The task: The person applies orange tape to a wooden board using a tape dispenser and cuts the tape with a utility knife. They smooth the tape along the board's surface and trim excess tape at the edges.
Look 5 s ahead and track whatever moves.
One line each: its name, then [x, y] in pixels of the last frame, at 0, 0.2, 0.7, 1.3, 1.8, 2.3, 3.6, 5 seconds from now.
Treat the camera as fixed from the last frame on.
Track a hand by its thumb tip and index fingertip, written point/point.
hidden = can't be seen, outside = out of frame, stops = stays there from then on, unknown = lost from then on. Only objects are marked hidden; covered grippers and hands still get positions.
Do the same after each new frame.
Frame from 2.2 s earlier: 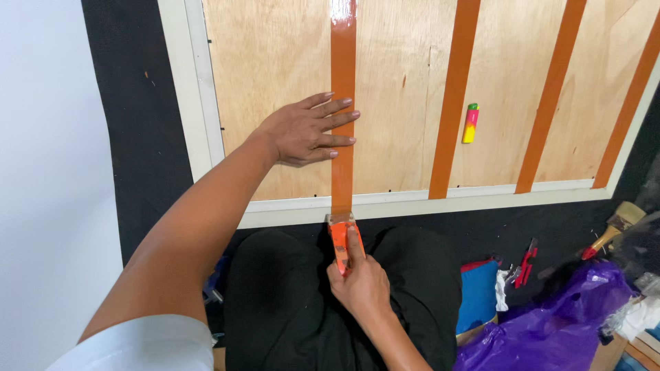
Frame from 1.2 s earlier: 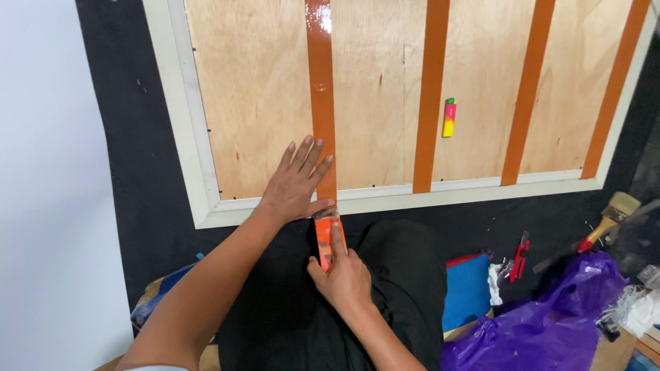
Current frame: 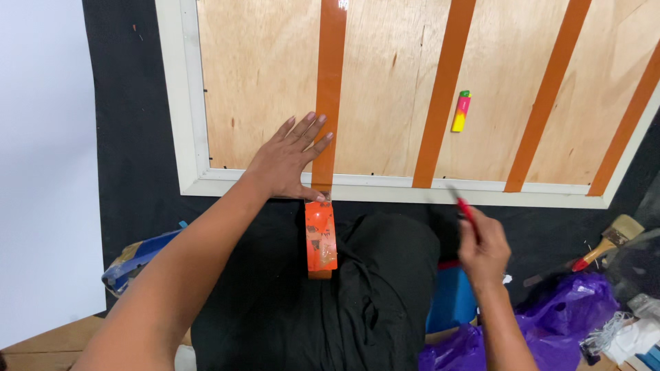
orange tape dispenser with tape roll: [321, 237] [321, 237] [321, 237] [321, 237] [321, 237] [320, 230] [535, 173] [498, 187]
red utility knife: [464, 207] [354, 197] [336, 187] [342, 185] [393, 145] [425, 119] stops
left hand: [325, 206]/[329, 133] [326, 206]/[330, 132] [323, 204]/[329, 129] [322, 204]/[329, 129] [325, 202]/[330, 127] [317, 171]/[335, 123] outside [237, 99]/[196, 92]
right hand: [469, 224]/[472, 212] [373, 208]/[365, 195] [356, 196]/[342, 183] [364, 196]/[350, 181] [387, 179]/[415, 155] [309, 245]/[337, 217] [488, 182]/[541, 183] [466, 200]/[515, 183]

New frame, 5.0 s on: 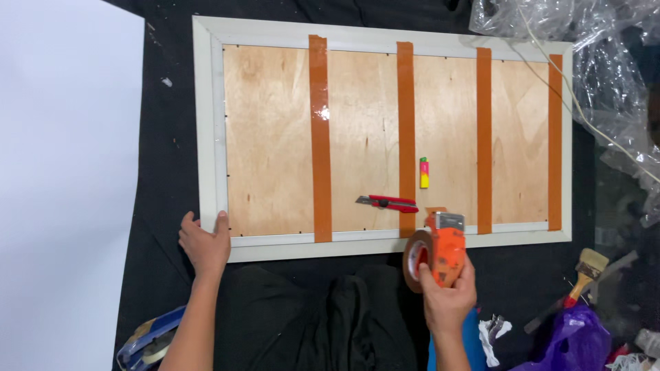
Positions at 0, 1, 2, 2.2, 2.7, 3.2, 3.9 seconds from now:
orange tape dispenser with tape roll: [439, 250] [306, 284] [150, 156] [137, 120] [131, 106] stops
left hand: [225, 216]/[188, 215] [277, 235]/[280, 235] [156, 66]/[150, 62] [158, 35]/[153, 27] [162, 42]/[161, 36] stops
right hand: [422, 265]/[453, 245] [308, 304]/[315, 265] [124, 177]/[178, 144] [110, 136]/[166, 108] [107, 111]/[160, 93] [109, 109]/[161, 92] [107, 105]/[162, 88]

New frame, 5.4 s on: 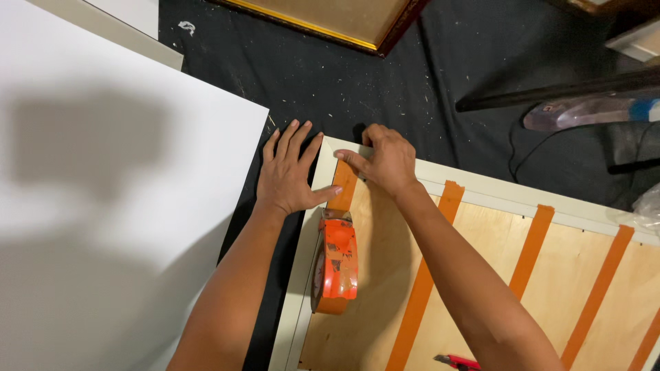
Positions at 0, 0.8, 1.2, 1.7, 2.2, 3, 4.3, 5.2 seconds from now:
orange tape dispenser with tape roll: [336, 262] [336, 262] [336, 262] [336, 262] [336, 262] [328, 231] [314, 339] [315, 338]
left hand: [340, 190]/[319, 133] [339, 185]/[319, 128] [339, 185]/[319, 129] [302, 150]/[290, 125] [281, 208]/[317, 176] [294, 206]/[357, 187] [307, 172]/[369, 159] [280, 320]/[346, 298]
right hand: [338, 158]/[366, 146] [349, 155]/[371, 141] [349, 157]/[371, 142] [379, 230]/[379, 223] [379, 235]/[379, 221] [316, 245]/[352, 210] [300, 369]/[337, 325] [304, 367]/[338, 323]

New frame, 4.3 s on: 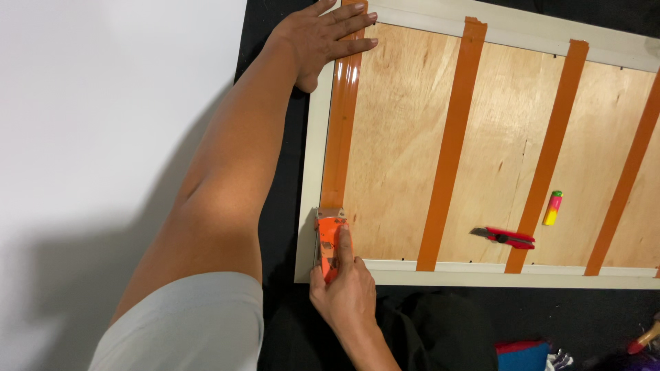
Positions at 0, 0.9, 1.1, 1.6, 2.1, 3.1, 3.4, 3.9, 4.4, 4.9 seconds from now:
orange tape dispenser with tape roll: [330, 243] [331, 242] [334, 240] [344, 243] [347, 271] [340, 272] [348, 320] [342, 316] [340, 316] [338, 323]
left hand: [304, 68]/[374, 40] [294, 228]/[360, 200] [292, 217]/[357, 200] [301, 217]/[366, 202] [310, 271]/[368, 220] [299, 265]/[358, 213] [299, 264]/[358, 214] [298, 263]/[359, 212] [297, 264]/[356, 212] [354, 238]/[364, 203]
right hand: [319, 269]/[353, 228] [322, 268]/[354, 226] [325, 262]/[356, 224] [332, 264]/[370, 229] [407, 293]/[413, 291] [329, 302]/[350, 263] [342, 351]/[360, 308] [336, 333]/[350, 297] [330, 329]/[345, 293] [324, 328]/[333, 304]

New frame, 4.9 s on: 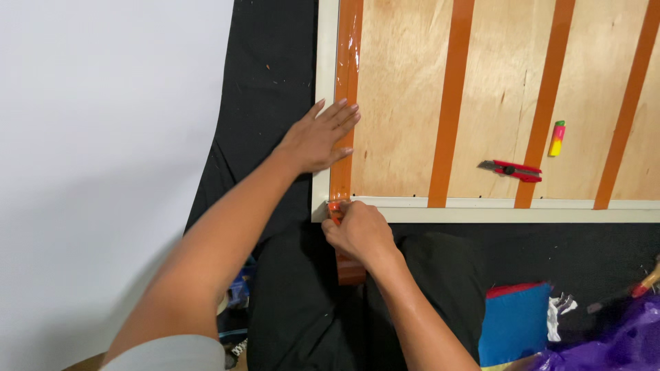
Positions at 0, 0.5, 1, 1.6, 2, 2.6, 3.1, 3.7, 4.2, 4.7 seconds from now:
orange tape dispenser with tape roll: [343, 232] [342, 227] [338, 226] [337, 227] [337, 224] [370, 231] [365, 234] [346, 222] stops
red utility knife: [511, 170] [511, 170] [511, 170] [511, 170] [511, 170] [495, 159] [409, 184] [358, 189] [359, 175] [350, 182]
left hand: [360, 151]/[369, 105] [341, 200]/[353, 130] [339, 199]/[348, 128] [336, 200]/[348, 123] [335, 198]/[347, 117] [403, 260]/[343, 217] [388, 259]/[369, 253] [375, 252]/[342, 249] [362, 254]/[337, 255] [362, 258]/[338, 257]
right hand: [328, 221]/[338, 208] [318, 224]/[351, 193] [329, 235]/[356, 206] [327, 239]/[356, 208] [324, 235]/[363, 199] [499, 170]/[503, 158] [411, 193]/[414, 180] [361, 205]/[361, 189] [370, 186]/[360, 170] [364, 189]/[352, 177]

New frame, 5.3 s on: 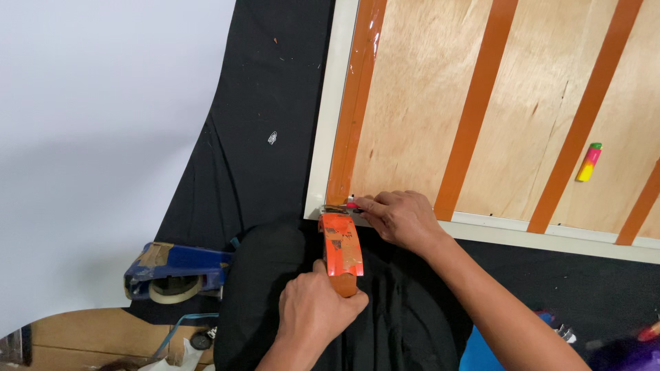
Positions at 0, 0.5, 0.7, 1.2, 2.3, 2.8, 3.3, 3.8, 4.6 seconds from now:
orange tape dispenser with tape roll: [342, 248] [341, 248] [341, 248] [350, 254] [464, 116] [455, 113] stops
red utility knife: [351, 207] [349, 208] [352, 208] [446, 183] [552, 169] stops
left hand: [355, 292]/[326, 286] [354, 292]/[325, 286] [353, 290]/[325, 285] [360, 297]/[337, 286] [334, 150]/[296, 118] [322, 199]/[319, 202] [328, 199]/[319, 206] [324, 199]/[319, 202] [307, 175]/[284, 163]
right hand: [365, 214]/[358, 201] [360, 216]/[353, 200] [364, 216]/[359, 199] [446, 193]/[450, 178] [432, 146]/[512, 111] [357, 196]/[357, 189] [352, 198]/[352, 190] [353, 197]/[353, 189] [340, 208]/[358, 180]

